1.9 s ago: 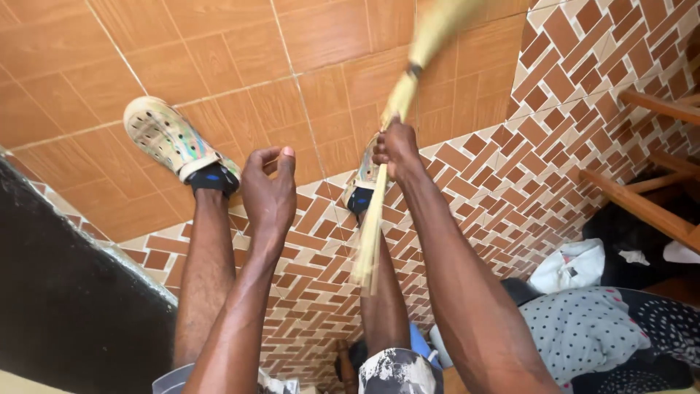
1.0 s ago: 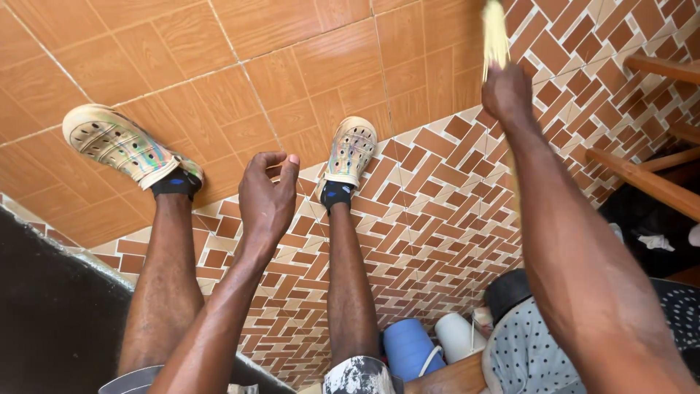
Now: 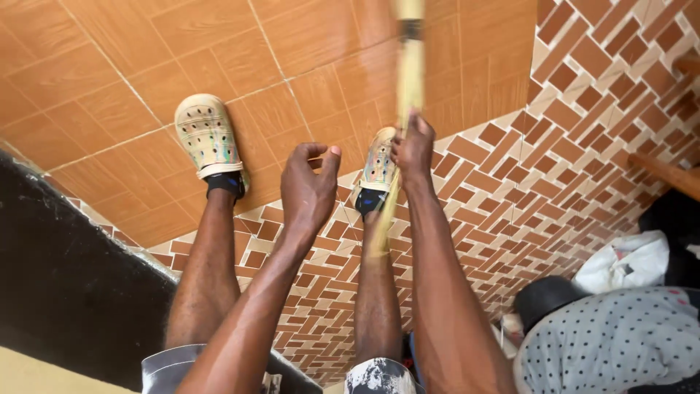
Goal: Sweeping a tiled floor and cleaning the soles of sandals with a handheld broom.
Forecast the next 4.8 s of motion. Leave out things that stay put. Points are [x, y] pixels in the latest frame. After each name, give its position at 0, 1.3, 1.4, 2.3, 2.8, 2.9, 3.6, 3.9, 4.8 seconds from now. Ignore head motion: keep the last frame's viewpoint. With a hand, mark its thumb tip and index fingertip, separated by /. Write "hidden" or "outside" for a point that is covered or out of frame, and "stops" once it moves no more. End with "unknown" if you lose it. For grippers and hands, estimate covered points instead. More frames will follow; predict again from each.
straw hand broom with black band: [410, 31] [335, 57] [399, 29] [393, 52] [417, 135] [363, 120] [423, 146] [359, 124] [389, 141]
left hand: [334, 144]/[321, 146] [318, 134]/[306, 136] [319, 131]/[306, 134] [327, 162]/[310, 156] [260, 192]/[248, 189] [226, 174]/[218, 174] [188, 199]/[168, 201] [168, 205]/[150, 207] [199, 182]/[183, 181]
right hand: [414, 109]/[396, 122] [352, 126]/[345, 141] [392, 107]/[379, 121] [387, 130]/[373, 158] [386, 163]/[379, 166] [372, 160]/[359, 174] [389, 186]/[399, 168] [373, 192]/[380, 170] [365, 200]/[381, 176]

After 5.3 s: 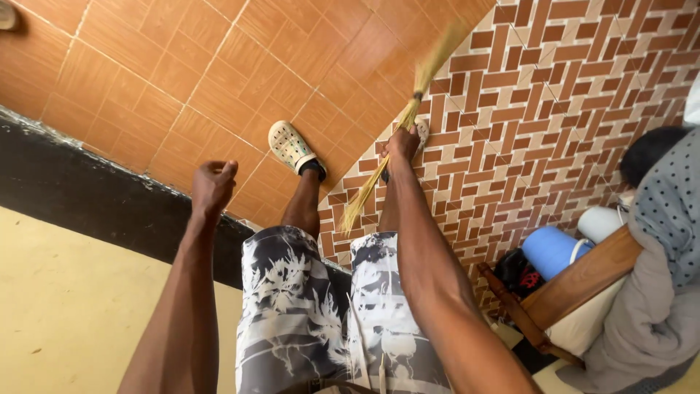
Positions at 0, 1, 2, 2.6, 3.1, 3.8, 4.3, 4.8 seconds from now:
straw hand broom with black band: [417, 96] [322, 132] [367, 64] [412, 60] [406, 96] [373, 15] outside outside
left hand: [234, 161]/[229, 169] [263, 152]/[253, 157] [240, 154]/[231, 160] [239, 157]/[234, 163] [230, 172]/[224, 179] [288, 113]/[280, 119] [329, 77]/[326, 89] [258, 70]/[250, 81]
right hand: [381, 134]/[388, 116] [327, 162]/[328, 155] [387, 114]/[394, 95] [391, 96]/[391, 94] [396, 111]/[391, 116] [393, 68]/[393, 50] [435, 48]/[437, 31] [455, 12]/outside

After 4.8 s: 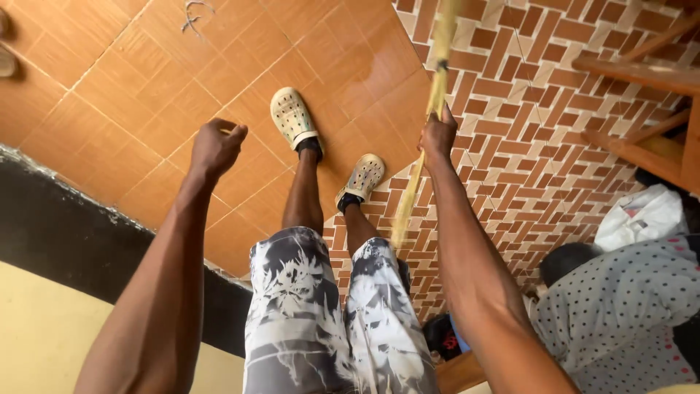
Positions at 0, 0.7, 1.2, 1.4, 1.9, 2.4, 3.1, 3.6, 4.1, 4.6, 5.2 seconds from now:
straw hand broom with black band: [442, 66] [368, 17] [412, 18] outside outside outside outside outside outside outside outside
left hand: [244, 125]/[235, 131] [246, 99]/[239, 106] [221, 104]/[216, 113] [241, 89]/[237, 98] [276, 66]/[271, 77] [276, 68]/[267, 76] [266, 78]/[257, 89] [262, 71]/[255, 82] [254, 59]/[248, 72] [235, 20]/[232, 33] [236, 83]/[234, 97]
right hand: [427, 109]/[431, 90] [370, 80]/[377, 61] [399, 65]/[400, 58] [386, 60]/[388, 45] outside [417, 11]/outside [381, 25]/[383, 14] outside outside outside outside

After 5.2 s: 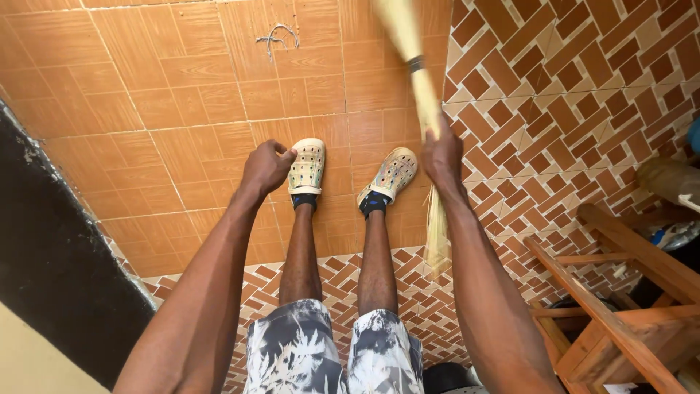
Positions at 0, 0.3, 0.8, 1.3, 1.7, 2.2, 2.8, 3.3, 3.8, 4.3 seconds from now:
straw hand broom with black band: [416, 65] [412, 109] [429, 115] [476, 122] [453, 96] [465, 84] [350, 57] [380, 80] [208, 223] [91, 154]
left hand: [295, 151]/[282, 156] [291, 174]/[280, 177] [282, 202]/[270, 203] [333, 209]/[326, 211] [346, 212]/[336, 214] [305, 204]/[302, 207] [285, 207]/[288, 211] [241, 218]/[243, 219] [155, 241]/[159, 243] [173, 247]/[182, 248]
right hand: [430, 130]/[439, 110] [415, 156]/[420, 142] [445, 167]/[452, 150] [472, 175]/[472, 165] [463, 151]/[465, 135] [454, 129]/[461, 115] [382, 100]/[376, 92] [381, 134]/[379, 125] [263, 228]/[241, 211] [148, 181]/[145, 159]

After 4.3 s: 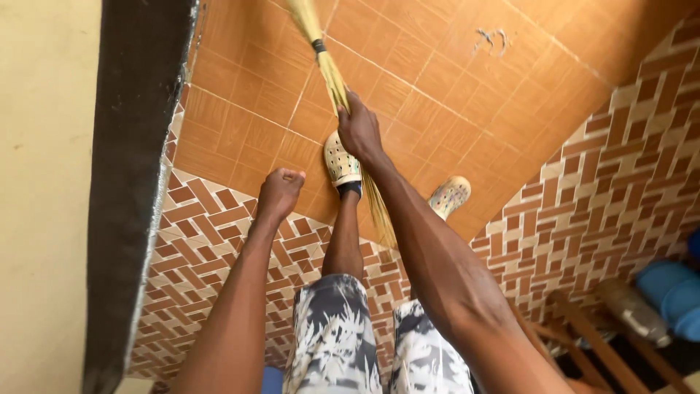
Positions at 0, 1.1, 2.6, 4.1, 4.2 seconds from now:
straw hand broom with black band: [318, 46] [357, 86] [421, 116] [455, 98] [451, 87]
left hand: [304, 173]/[296, 178] [325, 174]/[317, 178] [346, 193]/[336, 194] [349, 184]/[339, 188] [349, 182]/[339, 187]
right hand: [345, 105]/[351, 86] [393, 133]/[398, 136] [452, 149]/[454, 155] [477, 143]/[479, 153] [472, 140]/[473, 151]

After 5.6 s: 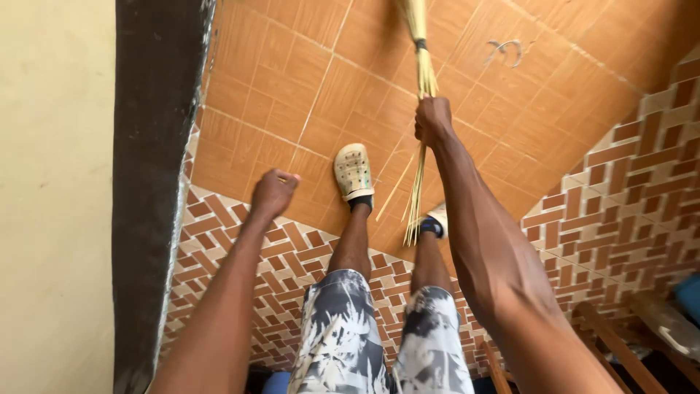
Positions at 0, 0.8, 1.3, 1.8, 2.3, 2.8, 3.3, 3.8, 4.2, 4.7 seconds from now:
straw hand broom with black band: [420, 45] [458, 53] [493, 24] [503, 39] outside [357, 6] [406, 38] outside [406, 2] [325, 56]
pair of tan clog sandals: hidden hidden hidden hidden [294, 62] [283, 72] [299, 31] [257, 26] [254, 27] [260, 40]
left hand: [299, 177]/[290, 181] outside unknown
right hand: [423, 95]/[418, 108] [464, 106]/[455, 120] [489, 78]/[476, 94] [497, 94]/[489, 108] [370, 44]/[369, 69] [356, 69]/[352, 92] [390, 100]/[387, 117] [360, 67]/[352, 89] [387, 74]/[383, 91] [367, 107]/[366, 119]

